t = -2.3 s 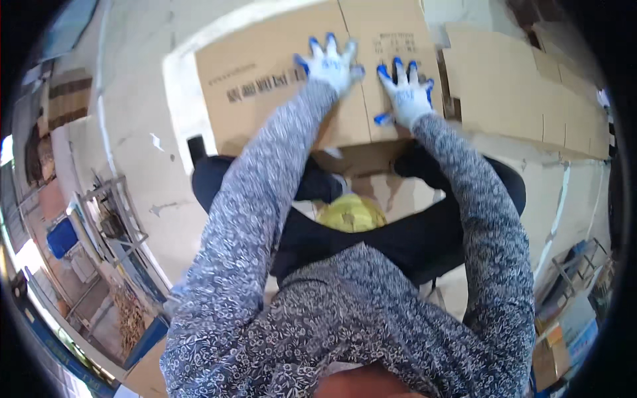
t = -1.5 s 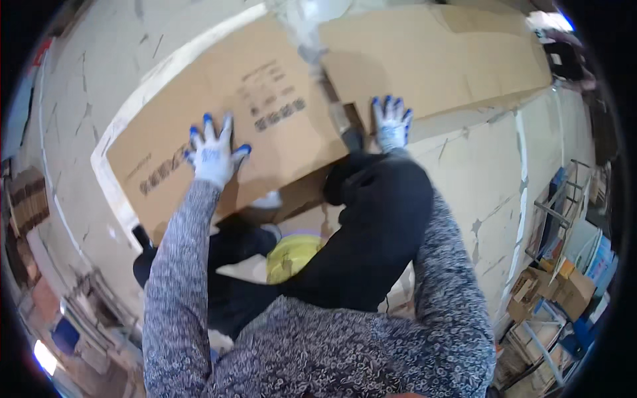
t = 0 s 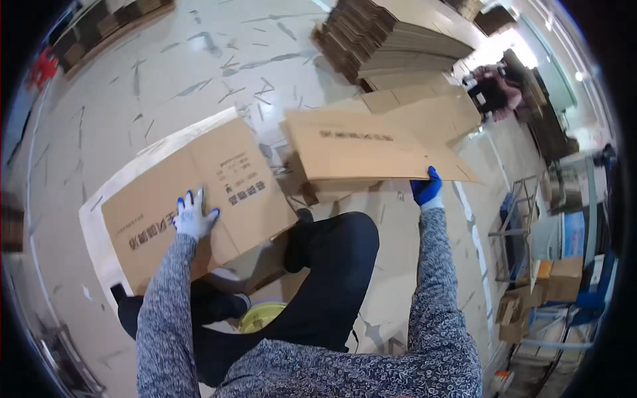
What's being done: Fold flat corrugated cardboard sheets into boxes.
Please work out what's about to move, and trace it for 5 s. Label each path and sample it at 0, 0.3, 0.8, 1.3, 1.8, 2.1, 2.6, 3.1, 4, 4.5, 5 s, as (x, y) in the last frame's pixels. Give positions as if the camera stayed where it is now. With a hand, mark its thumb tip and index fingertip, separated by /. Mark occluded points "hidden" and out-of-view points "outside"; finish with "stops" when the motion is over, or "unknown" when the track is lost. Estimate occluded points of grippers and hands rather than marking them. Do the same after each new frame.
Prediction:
printed brown cardboard sheet: (373, 147) (267, 133) (190, 208) (198, 208) (221, 196) (220, 200) (211, 200) (202, 221) (196, 206) (211, 224) (194, 209)
left hand: (218, 211)/(201, 187) (148, 187)/(169, 189) (142, 233)/(126, 239) (142, 231)/(132, 241) (190, 229)/(167, 207) (198, 229)/(176, 207) unknown
right hand: (431, 165)/(424, 160) (374, 165)/(361, 159) (247, 226)/(243, 235) (241, 232)/(246, 252) (231, 239)/(235, 258) (280, 175)/(282, 179) (340, 180)/(339, 159) (251, 233)/(246, 204) (266, 177)/(293, 156) (268, 172)/(289, 149) (252, 235)/(241, 194)

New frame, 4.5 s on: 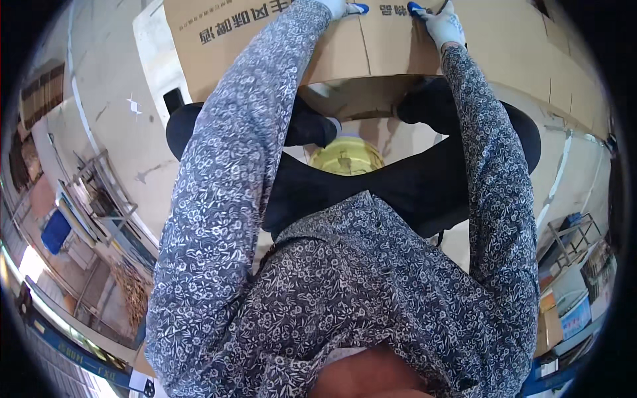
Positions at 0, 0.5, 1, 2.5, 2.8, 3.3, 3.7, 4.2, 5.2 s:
printed brown cardboard sheet: (318, 35) (301, 14) (318, 1) (318, 1) (318, 1) (318, 1) hidden hidden hidden
printed brown cardboard sheet: (532, 55) (532, 55) (532, 55) (510, 60) (517, 52) outside (295, 4) (303, 10) (338, 18)
left hand: (366, 7)/outside (361, 12)/outside (349, 35)/outside (335, 34)/outside (340, 34)/outside outside (211, 34)/(186, 44) (212, 34)/(194, 46) (305, 50)/(281, 7)
right hand: (413, 6)/outside (371, 64)/(373, 14) outside (510, 110)/(504, 110) (537, 110)/(532, 102) (526, 77)/(509, 57) (355, 58)/(345, 72) (349, 57)/(340, 76) (544, 50)/(555, 53)

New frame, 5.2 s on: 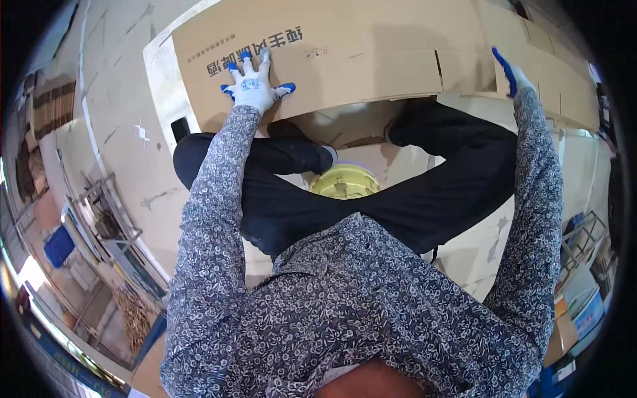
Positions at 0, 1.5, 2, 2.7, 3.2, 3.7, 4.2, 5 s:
printed brown cardboard sheet: (333, 50) (303, 52) (300, 42) (299, 43) (302, 41) (300, 52) (303, 57) (300, 45)
left hand: (305, 81)/(283, 40) (310, 100)/(294, 59) (322, 113)/(311, 74) (317, 113)/(307, 74) (351, 40)/outside (350, 45)/(344, 6) (363, 82)/(352, 46) (215, 65)/(210, 78)
right hand: (527, 57)/(537, 56) (389, 50)/(408, 16) (390, 60)/(422, 30) (371, 65)/(360, 24) (366, 70)/(360, 26) (366, 66)/(358, 24) (372, 70)/(360, 24) (428, 78)/(428, 58)

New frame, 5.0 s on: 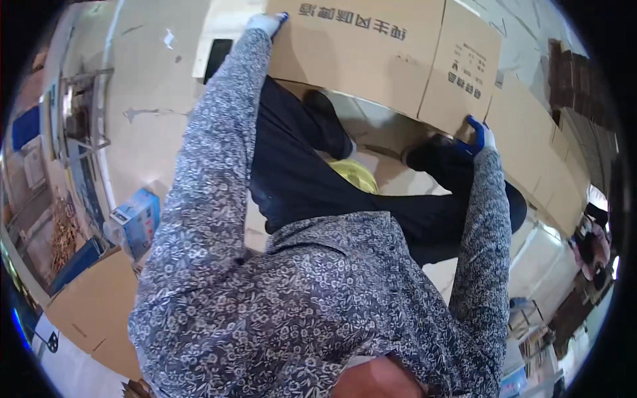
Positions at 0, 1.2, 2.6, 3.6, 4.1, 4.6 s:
printed brown cardboard sheet: (538, 154) (538, 154) (544, 163) (522, 171) (538, 168) (471, 59)
left hand: (300, 17)/(284, 25) (284, 15)/(281, 21) (413, 80)/(425, 55) (403, 72)/(417, 48) (421, 80)/(429, 53) (353, 16)/outside
right hand: (463, 136)/(470, 122) (480, 129)/(467, 125) (474, 160)/(498, 151) (500, 197)/(495, 199) (538, 223)/(537, 212) (498, 142)/(492, 129)

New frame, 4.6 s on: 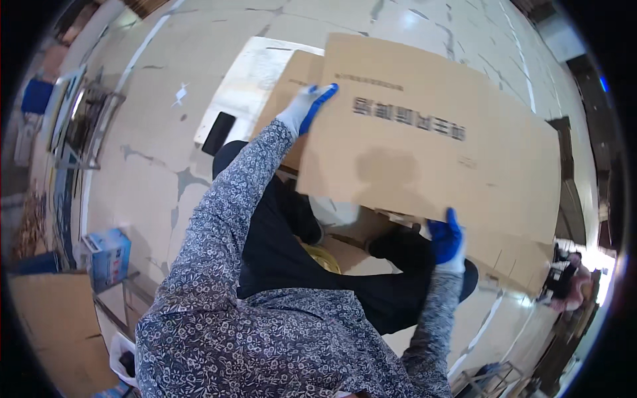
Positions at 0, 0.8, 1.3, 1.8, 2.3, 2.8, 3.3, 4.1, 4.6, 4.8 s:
printed brown cardboard sheet: (428, 144) (356, 129) (391, 152) (395, 153) (385, 147) (415, 162) (387, 149) (379, 145) (388, 138) (381, 147)
left hand: (335, 107)/(335, 86) (297, 99)/(280, 89) (279, 95)/(271, 87) (271, 93)/(266, 88) (276, 93)/(267, 86) (361, 162)/(366, 133) unknown
right hand: (453, 213)/(447, 203) (370, 184)/(354, 193) (368, 178)/(342, 194) (433, 211)/(420, 215) (425, 212)/(422, 211) (434, 228)/(433, 225) (468, 232)/(469, 226) (398, 191)/(410, 161) (395, 195)/(408, 163) (393, 194)/(405, 162)

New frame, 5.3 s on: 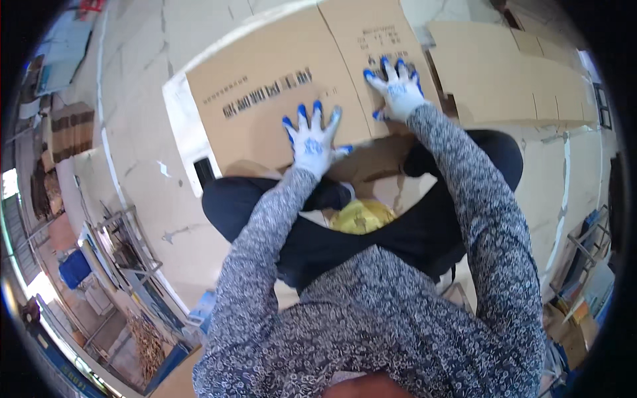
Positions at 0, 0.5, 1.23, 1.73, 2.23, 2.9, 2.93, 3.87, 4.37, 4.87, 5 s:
printed brown cardboard sheet: (508, 78) (508, 78) (508, 78) (515, 79) (519, 82) (497, 97) (486, 93) (520, 43) (319, 67) (302, 88) (302, 91)
left hand: (348, 144)/(340, 107) (353, 60)/(337, 29) (359, 99)/(350, 67) (337, 100)/(329, 70) (347, 98)/(340, 67) (339, 101)/(332, 70) (332, 102)/(324, 71) (318, 79)/(302, 62) (230, 103)/(215, 107) (232, 109)/(221, 118) (230, 113)/(223, 123)
right hand: (381, 112)/(367, 70) (379, 116)/(366, 75) (379, 109)/(362, 71) (454, 99)/(477, 73) (460, 116)/(468, 95) (519, 144)/(521, 150) (506, 140)/(505, 147) (558, 113)/(550, 99) (380, 115)/(371, 115) (364, 119)/(356, 139) (359, 118)/(351, 140)

